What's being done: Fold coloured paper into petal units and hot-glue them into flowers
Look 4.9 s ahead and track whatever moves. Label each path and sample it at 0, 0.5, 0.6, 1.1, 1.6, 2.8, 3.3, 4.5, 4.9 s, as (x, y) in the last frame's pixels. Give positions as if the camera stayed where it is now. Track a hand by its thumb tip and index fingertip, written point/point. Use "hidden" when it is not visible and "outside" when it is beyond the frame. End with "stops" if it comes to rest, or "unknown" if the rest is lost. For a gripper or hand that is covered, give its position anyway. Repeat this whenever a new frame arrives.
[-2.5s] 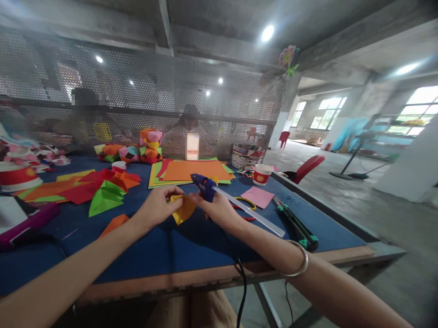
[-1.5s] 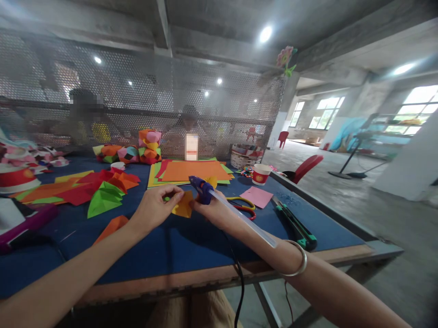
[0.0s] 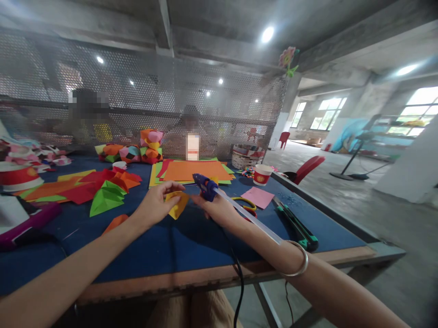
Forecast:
blue hot glue gun: (206, 186) (244, 164) (245, 162) (236, 166) (222, 175) (212, 183) stops
yellow folded paper petal: (177, 204) (172, 199) (177, 198) (199, 183) (195, 183) stops
green folded paper petal: hidden (164, 206) (164, 206) (164, 206) (162, 202) (190, 206) stops
orange folded paper petal: (116, 224) (116, 224) (116, 224) (116, 224) (116, 224) (116, 224) (116, 224) (147, 198) (168, 192)
left hand: (184, 197)/(184, 191) (174, 190)/(171, 189) (178, 188)/(177, 189) (199, 173)/(198, 175) (165, 197)/(168, 195) (185, 189)/(179, 193) (156, 187)/(150, 193) (144, 200)/(153, 195) (135, 188)/(138, 187)
right hand: (191, 196)/(192, 193) (225, 162)/(229, 168) (226, 161)/(231, 168) (220, 169)/(222, 175) (208, 180)/(210, 185) (200, 194)/(205, 195) stops

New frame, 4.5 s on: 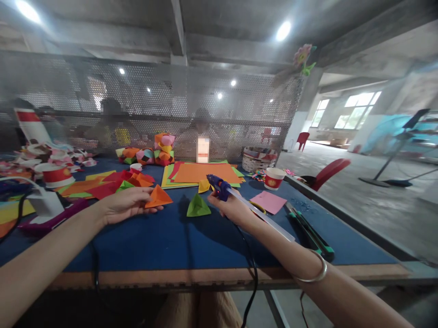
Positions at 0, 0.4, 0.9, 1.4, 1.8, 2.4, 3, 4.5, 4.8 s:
blue hot glue gun: (220, 186) (219, 186) (219, 187) (220, 186) (221, 184) (224, 183) (228, 180) (224, 183) (223, 185)
green folded paper petal: (198, 207) (198, 207) (198, 207) (198, 207) (198, 207) (198, 207) (198, 208) (202, 196) (202, 196)
green folded paper petal: (126, 186) (126, 186) (126, 186) (139, 196) (196, 196) (207, 195) (210, 191) (206, 193) (204, 193)
left hand: (156, 200)/(164, 195) (149, 188)/(152, 187) (122, 189)/(111, 196) (127, 194)/(119, 201) (187, 200)/(183, 204) (200, 187)/(196, 190) (196, 201)/(195, 206) (203, 190)/(201, 193) (200, 194)/(200, 193)
right hand: (208, 197)/(213, 198) (208, 197)/(212, 198) (209, 197)/(213, 198) (209, 197)/(213, 197) (205, 194)/(210, 194) (213, 196)/(214, 192) (215, 191)/(221, 191) (215, 196)/(217, 194) (211, 197)/(214, 194)

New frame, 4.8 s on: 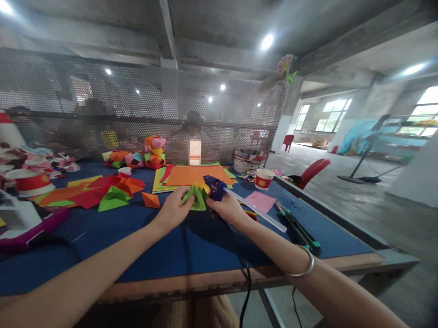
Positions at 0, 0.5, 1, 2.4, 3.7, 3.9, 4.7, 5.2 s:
green folded paper petal: (195, 199) (194, 199) (193, 198) (193, 200) (193, 208) (193, 208) (194, 210) (197, 209)
green folded paper petal: (198, 196) (197, 196) (195, 195) (195, 199) (195, 206) stops
left hand: (193, 197)/(193, 196) (196, 198)/(192, 196) (199, 196)/(195, 196) (198, 200)/(197, 202) (198, 210)/(196, 206) (196, 208)/(196, 204) (195, 213)/(199, 204) (205, 209)/(200, 203)
right hand: (205, 200)/(207, 197) (201, 198)/(206, 198) (199, 201)/(203, 197) (202, 201)/(207, 202) (201, 201)/(206, 201) (199, 202)/(205, 201) (198, 206)/(204, 201) (202, 203)/(206, 200)

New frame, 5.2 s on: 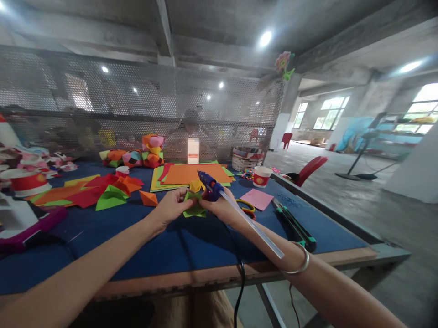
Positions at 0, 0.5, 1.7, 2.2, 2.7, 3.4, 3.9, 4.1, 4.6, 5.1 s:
green folded paper petal: (194, 207) (195, 209) (190, 200) (189, 200) (190, 202) (196, 208) (196, 203) stops
left hand: (202, 207)/(197, 201) (205, 206)/(200, 207) (202, 202)/(198, 202) (197, 202)/(196, 197) (190, 202)/(190, 199) (207, 200)/(199, 199) (204, 201)/(197, 200) (201, 199)/(196, 198) (198, 196)/(196, 196) (202, 200)/(199, 198)
right hand: (199, 201)/(203, 198) (198, 197)/(202, 198) (201, 192)/(205, 193) (196, 195)/(203, 195) (198, 201)/(200, 198) (202, 198)/(205, 195) (200, 196)/(203, 191) (200, 196)/(201, 192) (201, 195)/(199, 195) (204, 196)/(200, 195)

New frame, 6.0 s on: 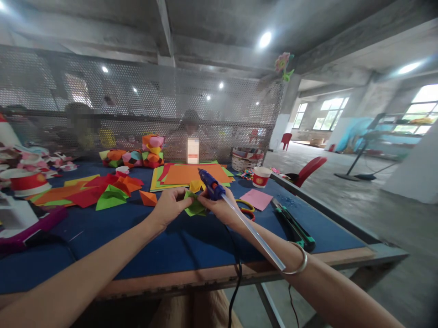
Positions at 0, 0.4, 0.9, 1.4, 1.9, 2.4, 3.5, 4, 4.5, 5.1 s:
green folded paper petal: (195, 206) (194, 209) (196, 216) (195, 211) (198, 199) (196, 209) (190, 205) (191, 205) (195, 210) (195, 206)
green folded paper petal: (196, 205) (196, 208) (197, 215) (197, 210) (199, 197) (197, 208) (191, 203) (192, 204) (196, 209) (196, 205)
left hand: (201, 201)/(196, 201) (197, 201)/(195, 203) (191, 204)/(195, 207) (189, 198)/(190, 201) (188, 199)/(187, 198) (203, 199)/(194, 198) (195, 192)/(188, 194) (194, 194)/(190, 197) (200, 199)/(194, 201) (204, 198)/(196, 198)

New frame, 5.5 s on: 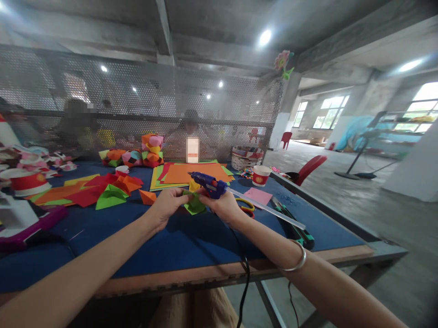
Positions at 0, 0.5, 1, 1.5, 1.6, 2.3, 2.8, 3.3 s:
green folded paper petal: (194, 203) (194, 204) (193, 205) (196, 206) (196, 206) (196, 208) (196, 213) (197, 209)
green folded paper petal: (196, 202) (195, 203) (195, 204) (197, 205) (198, 205) (197, 208) (198, 212) (198, 207)
left hand: (203, 200)/(195, 199) (201, 201)/(195, 199) (200, 201)/(195, 200) (199, 199)/(194, 200) (198, 197)/(193, 200) (192, 199)/(194, 201) (191, 201)/(191, 205) (190, 195)/(190, 198)

